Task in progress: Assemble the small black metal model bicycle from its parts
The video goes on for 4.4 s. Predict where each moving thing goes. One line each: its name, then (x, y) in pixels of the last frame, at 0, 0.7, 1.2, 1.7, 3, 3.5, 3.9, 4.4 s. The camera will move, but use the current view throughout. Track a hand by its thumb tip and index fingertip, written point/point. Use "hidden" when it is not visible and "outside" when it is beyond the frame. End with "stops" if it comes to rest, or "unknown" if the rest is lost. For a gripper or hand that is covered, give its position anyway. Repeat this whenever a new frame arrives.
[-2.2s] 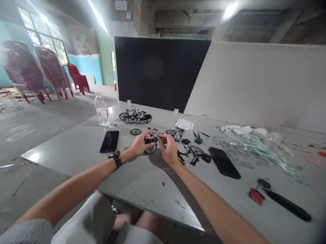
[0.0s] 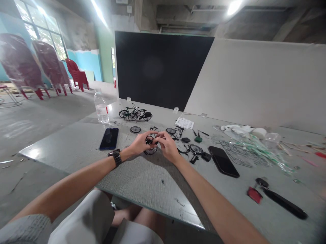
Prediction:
partly assembled black model bicycle: (150, 142) (150, 140) (150, 139) (150, 138) (148, 138) (147, 136) (144, 135) (144, 135)
left hand: (156, 146)/(158, 133) (156, 142)/(156, 130) (152, 142)/(156, 129) (152, 142)/(156, 129) (154, 137)/(152, 128) (150, 134)/(149, 127) (147, 130)/(145, 123) (147, 131)/(145, 125)
right hand: (159, 140)/(153, 144) (156, 138)/(157, 135) (153, 140)/(156, 136) (154, 139)/(156, 134) (170, 132)/(166, 130) (168, 142)/(166, 142) (173, 144)/(167, 141) (164, 143)/(157, 141)

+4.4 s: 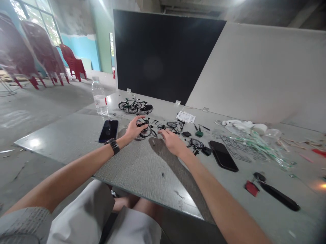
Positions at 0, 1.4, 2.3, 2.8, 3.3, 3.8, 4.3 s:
right hand: (165, 136)/(158, 134) (169, 139)/(166, 140) (166, 136)/(164, 138) (158, 140)/(154, 140) stops

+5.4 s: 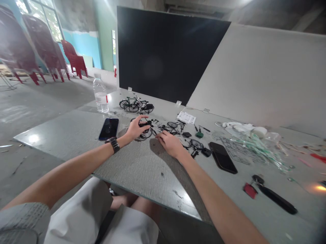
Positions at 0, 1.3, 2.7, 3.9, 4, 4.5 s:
partly assembled black model bicycle: (145, 129) (156, 131) stops
left hand: (150, 126)/(149, 118) (153, 133)/(159, 127) (152, 133)/(158, 126) (151, 134)/(159, 127) stops
right hand: (159, 137)/(155, 138) (158, 132)/(156, 135) (156, 134)/(158, 131) stops

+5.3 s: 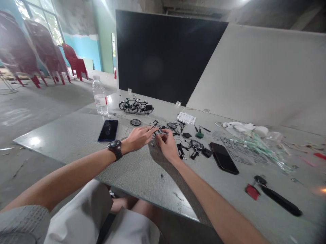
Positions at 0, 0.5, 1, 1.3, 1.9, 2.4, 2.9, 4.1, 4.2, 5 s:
right hand: (157, 134)/(162, 131) (159, 133)/(156, 134) (158, 134)/(154, 133) (159, 133)/(157, 135) (158, 133)/(160, 137) (159, 133)/(162, 135) (159, 134)/(159, 136) (158, 135)/(160, 137) (158, 134)/(160, 137) (159, 132)/(162, 133)

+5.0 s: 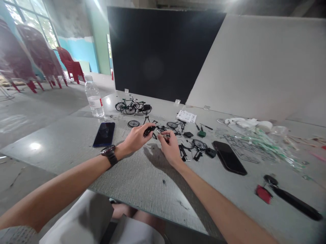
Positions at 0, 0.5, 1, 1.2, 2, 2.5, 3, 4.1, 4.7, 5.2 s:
small screwdriver: (165, 136) (161, 140) (159, 141) (160, 141) (157, 142) (155, 144) (153, 146) stops
left hand: (152, 132)/(155, 126) (150, 132)/(153, 124) (152, 135)/(156, 125) (152, 133)/(156, 125) (145, 122)/(148, 122) (145, 122)/(149, 123) (147, 125)/(149, 117) (151, 127)/(152, 132) (152, 133)/(156, 131) (149, 134)/(155, 129)
right hand: (158, 134)/(162, 135) (155, 137)/(155, 127) (153, 140)/(151, 129) (154, 139)/(152, 130) (155, 143)/(153, 143) (152, 144)/(152, 144) (153, 141)/(154, 138) (156, 138)/(154, 132) (156, 137)/(156, 135) (155, 138)/(157, 133)

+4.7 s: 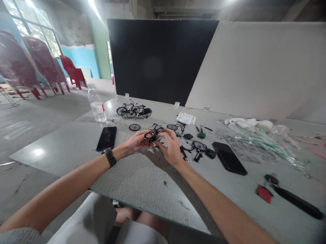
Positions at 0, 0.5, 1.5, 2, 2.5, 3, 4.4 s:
partly assembled black model bicycle: (154, 134) (154, 134) (155, 133) (159, 136) (153, 138) (145, 132) (145, 131)
small screwdriver: (153, 148) (153, 148) (153, 148) (153, 148) (156, 146) (157, 144) (158, 139)
left hand: (152, 135)/(156, 134) (150, 137)/(155, 132) (154, 139)/(155, 133) (155, 138)/(158, 137) (154, 137)/(152, 124) (151, 134)/(150, 127) (150, 134)/(151, 131)
right hand: (157, 140)/(156, 137) (155, 140)/(158, 136) (159, 138)/(161, 129) (157, 139)/(159, 130) (152, 142)/(157, 134) (154, 145)/(154, 140) (157, 139)/(155, 137)

